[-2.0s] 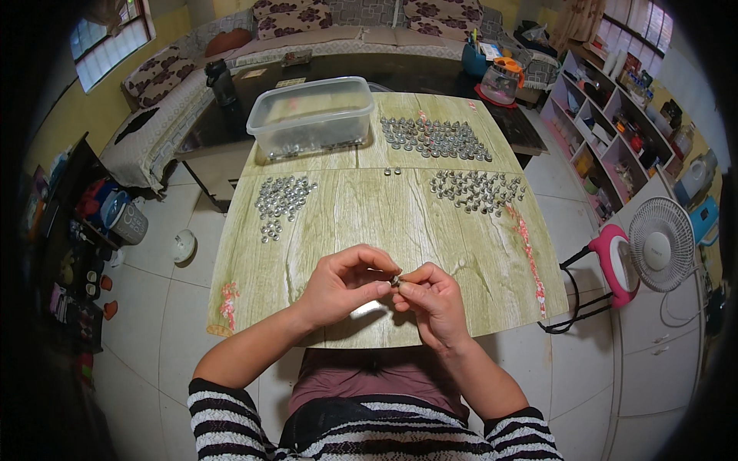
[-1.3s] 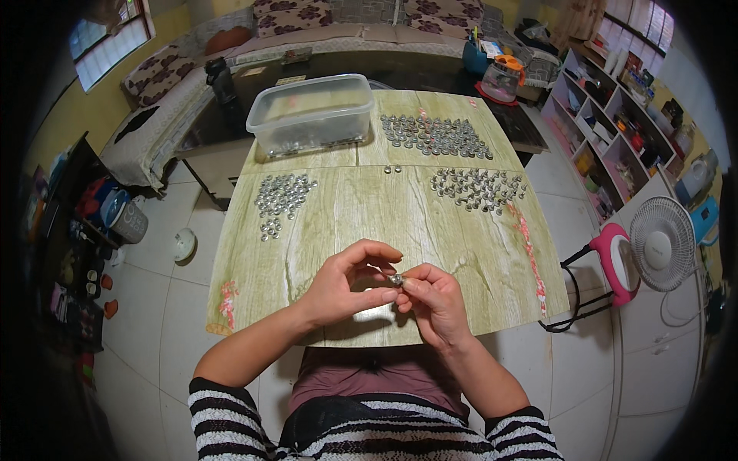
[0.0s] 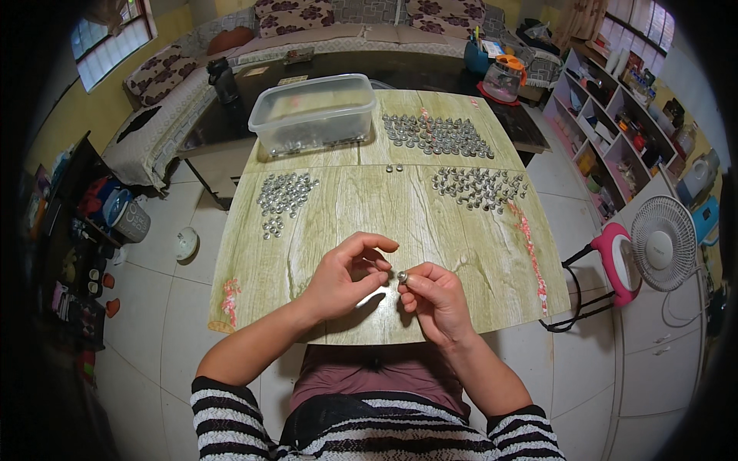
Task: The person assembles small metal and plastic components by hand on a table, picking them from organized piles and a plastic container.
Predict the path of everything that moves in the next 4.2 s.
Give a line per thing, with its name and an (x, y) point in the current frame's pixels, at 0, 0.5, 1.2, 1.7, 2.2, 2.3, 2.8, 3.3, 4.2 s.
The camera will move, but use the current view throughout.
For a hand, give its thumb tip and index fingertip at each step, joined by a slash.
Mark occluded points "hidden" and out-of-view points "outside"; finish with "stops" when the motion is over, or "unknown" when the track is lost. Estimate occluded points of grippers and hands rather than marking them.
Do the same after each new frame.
small round metal assembly: (402, 277) (401, 277) (399, 275) (398, 274) (396, 275) (396, 274) (396, 227) (379, 166) (380, 169)
left hand: (394, 284)/(392, 249) (391, 281)/(395, 250) (392, 282)/(395, 251) (393, 283)/(397, 254) (392, 283)/(395, 259) (392, 282)/(395, 259) (392, 230)/(394, 216) (376, 170)/(375, 158) (321, 243)/(324, 226)
right hand: (413, 276)/(407, 275) (412, 276)/(405, 276) (409, 274)/(402, 276) (409, 273)/(401, 275) (407, 274)/(401, 278) (408, 273)/(400, 277) (427, 266)/(411, 265) (449, 284)/(440, 282) (504, 215)/(508, 208)

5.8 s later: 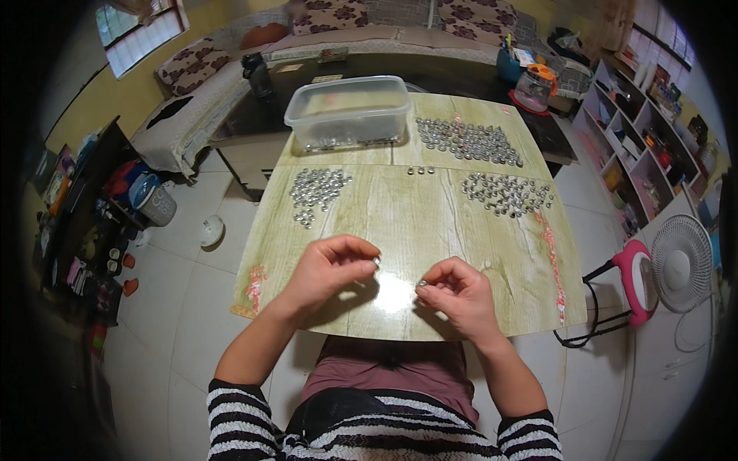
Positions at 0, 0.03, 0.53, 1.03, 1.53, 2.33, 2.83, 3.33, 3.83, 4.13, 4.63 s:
small round metal component: (422, 284) (419, 283) (403, 288) stops
small shiny metal cap: (377, 262) (385, 267) (400, 284) hidden hidden hidden hidden hidden hidden hidden hidden
left hand: (371, 266)/(373, 255) (378, 271)/(381, 259) (395, 289)/(397, 279) (394, 295)/(398, 284) (391, 294)/(393, 284) (398, 297)/(402, 263) (401, 297)/(402, 260) (399, 298)/(402, 261) (398, 297)/(402, 262) (399, 297)/(403, 262) (396, 292)/(399, 271)
right hand: (422, 290)/(427, 283) (420, 289)/(425, 281) (405, 294)/(412, 286) (411, 292)/(410, 282) (411, 291)/(408, 282) (417, 289)/(413, 279) (415, 291)/(411, 282) stops

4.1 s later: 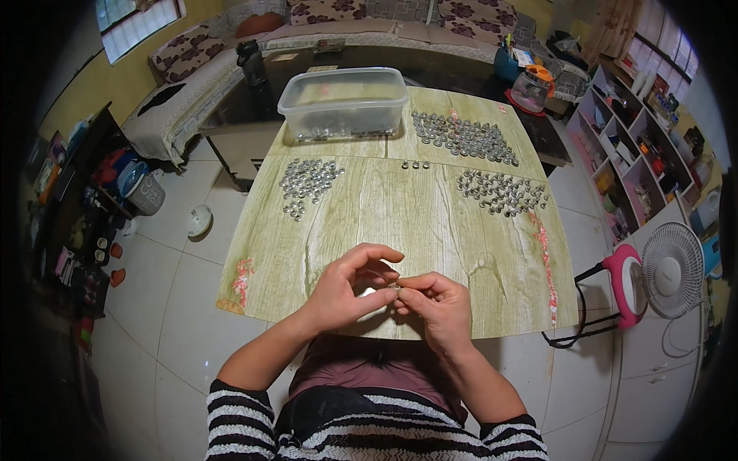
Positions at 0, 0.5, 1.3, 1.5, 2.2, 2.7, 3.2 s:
small round metal component: (397, 288) (397, 284) (398, 286) (398, 285) (400, 287) (397, 287) (388, 163)
left hand: (392, 294)/(396, 258) (389, 289)/(392, 267) (395, 294)/(398, 261) (392, 293)/(396, 261) (392, 293)/(397, 268) (390, 289)/(393, 279) (385, 167)/(383, 163)

